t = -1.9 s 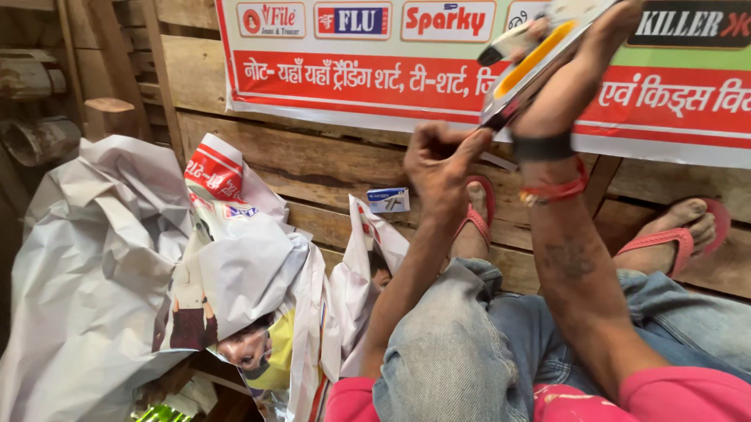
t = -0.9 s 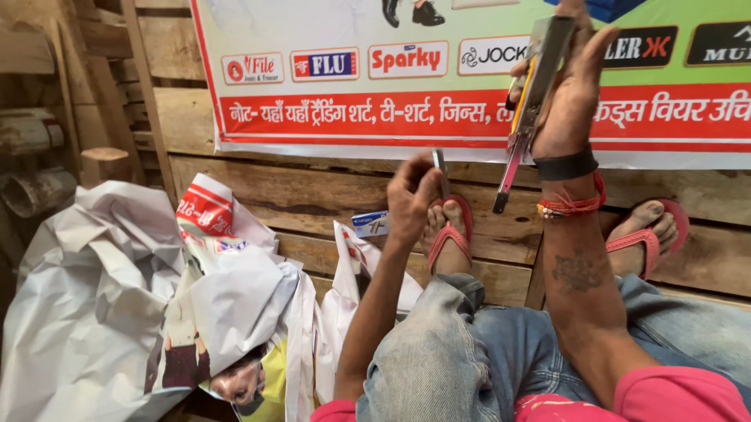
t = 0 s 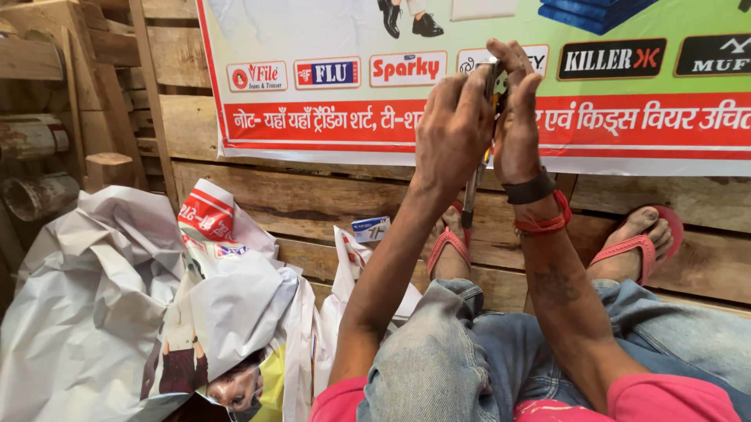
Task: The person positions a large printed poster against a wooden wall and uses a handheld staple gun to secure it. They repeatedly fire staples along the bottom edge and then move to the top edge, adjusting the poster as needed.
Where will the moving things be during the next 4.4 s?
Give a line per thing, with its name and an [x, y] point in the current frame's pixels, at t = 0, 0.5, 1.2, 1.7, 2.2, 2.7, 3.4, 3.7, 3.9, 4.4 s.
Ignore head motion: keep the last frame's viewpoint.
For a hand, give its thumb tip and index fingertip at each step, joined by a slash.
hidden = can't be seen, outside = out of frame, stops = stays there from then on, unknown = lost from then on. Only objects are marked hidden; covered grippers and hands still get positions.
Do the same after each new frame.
silver and yellow staple gun: [490, 100] [496, 96] [467, 128] [472, 112] [417, 151] [356, 234] [324, 181] [334, 170] [337, 174] [345, 185]
left hand: [489, 92]/[482, 66] [491, 145]/[485, 112] [437, 143]/[437, 122] [450, 141]/[447, 142] [372, 184]/[396, 153] [356, 267]/[362, 229] [341, 205]/[333, 191] [344, 191]/[336, 182] [351, 193]/[339, 188] [357, 208]/[348, 203]
right hand: [542, 82]/[499, 45] [561, 73]/[509, 38] [516, 102]/[469, 100] [507, 93]/[503, 72] [428, 152]/[395, 100] [367, 209]/[363, 195] [356, 151]/[375, 167] [357, 153]/[382, 174] [355, 155]/[370, 168] [350, 159]/[361, 151]

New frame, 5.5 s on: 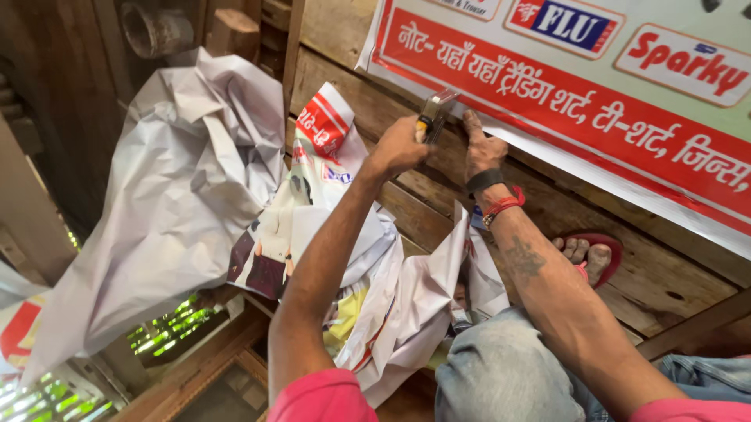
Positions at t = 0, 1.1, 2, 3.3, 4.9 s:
silver and yellow staple gun: [433, 117] [391, 168] [386, 107] [399, 106] [489, 129]
left hand: [433, 149]/[431, 133] [387, 198]/[387, 188] [386, 141]/[387, 126] [405, 129]/[394, 126] [510, 108]/[508, 100]
right hand: [468, 100]/[480, 136] [420, 76]/[425, 75] [412, 89]/[413, 91] [417, 83]/[419, 105] unknown

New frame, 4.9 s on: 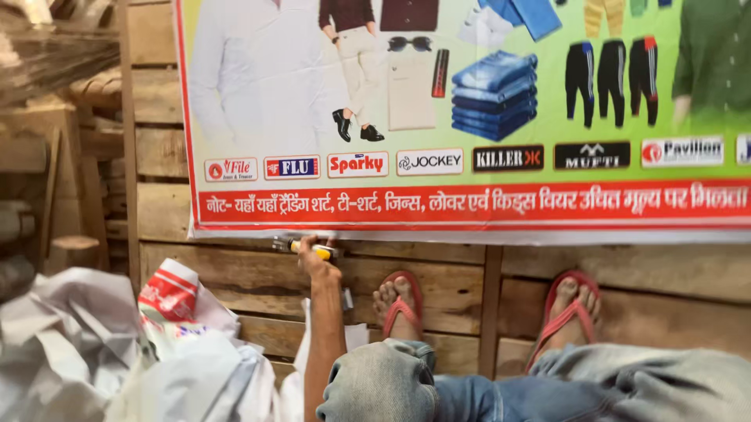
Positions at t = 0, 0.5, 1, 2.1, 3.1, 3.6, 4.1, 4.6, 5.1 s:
silver and yellow staple gun: [307, 247] [295, 235] [264, 238] [391, 242] [458, 253] [454, 255] [455, 255] [453, 260] [447, 267]
large printed clothing poster: [464, 105] [464, 105] [441, 101] [450, 189] stops
left hand: [312, 229]/[312, 225] [289, 217]/[286, 211] [253, 218]/[257, 215] [383, 266]/[396, 245] [466, 283]/[461, 273] [464, 285]/[459, 275] [468, 283]/[459, 276] [466, 277]/[454, 275] [455, 300]/[454, 289]

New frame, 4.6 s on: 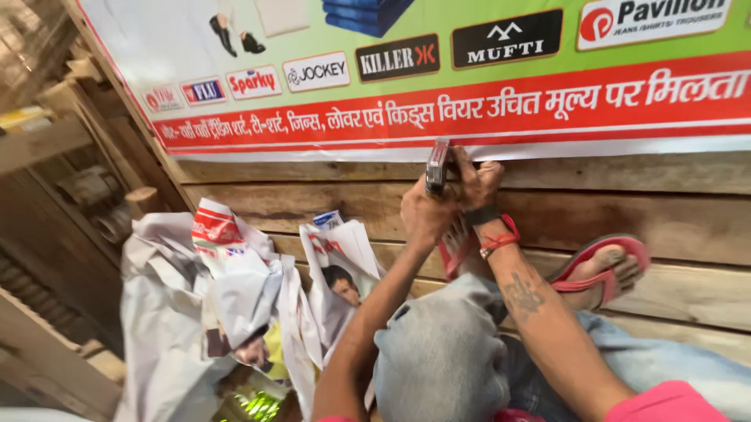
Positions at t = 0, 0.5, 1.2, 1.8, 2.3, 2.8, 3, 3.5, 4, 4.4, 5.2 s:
silver and yellow staple gun: [438, 168] [435, 174] [504, 164] [496, 166] [492, 161] [514, 175] [536, 179] [548, 160] [549, 167] [548, 162] [611, 163]
left hand: [452, 186]/[442, 183] [444, 209]/[446, 196] [509, 204]/[504, 187] [504, 202]/[495, 186] [508, 187]/[496, 175] [531, 209]/[523, 200] [550, 216]/[537, 199] [557, 203]/[545, 183] [566, 192]/[549, 182] [561, 190]/[549, 180] [617, 212]/[603, 182]
right hand: [449, 159]/[454, 140] [511, 128]/[521, 156] [528, 121]/[548, 144] [519, 136]/[544, 161] [514, 133]/[531, 160] [571, 121]/[596, 153] [570, 123]/[598, 154] [580, 119]/[601, 148] [575, 127]/[591, 157] [570, 123]/[589, 156] [653, 119]/[669, 143]

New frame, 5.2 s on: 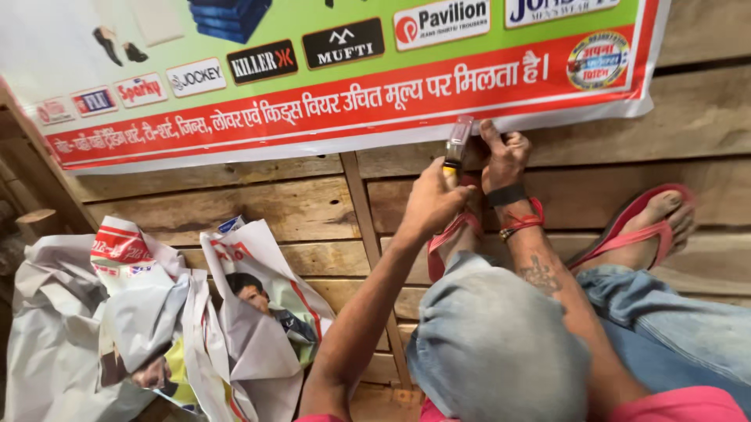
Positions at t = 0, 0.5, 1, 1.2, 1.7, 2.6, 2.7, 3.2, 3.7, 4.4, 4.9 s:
silver and yellow staple gun: [456, 150] [478, 148] [473, 143] [471, 142] [468, 143] [482, 154] [503, 144] [525, 138] [523, 135] [571, 132] [573, 130]
left hand: [465, 191]/[455, 168] [467, 179]/[460, 170] [465, 175]/[453, 167] [464, 177]/[445, 171] [469, 180]/[451, 175] [469, 193]/[465, 178] [482, 184]/[475, 172] [502, 179]/[487, 169] [503, 165]/[491, 164] [527, 182]/[518, 166] [537, 179]/[515, 167]
right hand: [488, 115]/[504, 135] [477, 108]/[476, 129] [468, 117]/[471, 136] [467, 119]/[474, 143] [466, 130]/[474, 159] [512, 111]/[514, 124] [517, 109]/[527, 132] [508, 113]/[522, 144] [502, 123]/[498, 139] [550, 110]/[550, 120] [543, 114]/[540, 128]

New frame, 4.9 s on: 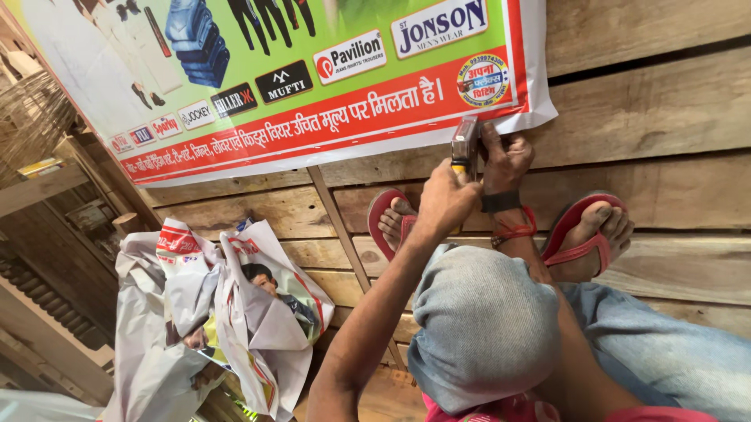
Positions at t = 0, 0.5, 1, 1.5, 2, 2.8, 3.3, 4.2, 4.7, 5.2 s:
silver and yellow staple gun: [465, 148] [466, 146] [410, 192] [346, 240] [327, 267] [327, 267] hidden hidden hidden hidden
large printed clothing poster: [287, 68] [287, 68] [287, 68] [287, 68] [204, 35] [180, 104] [208, 112] [276, 82] [275, 45] [321, 37]
left hand: [477, 184]/[463, 172] [477, 172]/[468, 171] [427, 216]/[415, 199] [377, 232]/[350, 239] [364, 113]/[380, 101] [284, 214]/[295, 195] [287, 242]/[294, 226] [277, 262]/[285, 247] [264, 252]/[272, 245] [230, 197]/[238, 192]
right hand: [487, 119]/[488, 132] [489, 121]/[491, 139] [491, 109]/[491, 114] outside outside outside [404, 7]/outside [516, 137]/[509, 135] [534, 93]/[524, 87] [505, 146]/[500, 143]

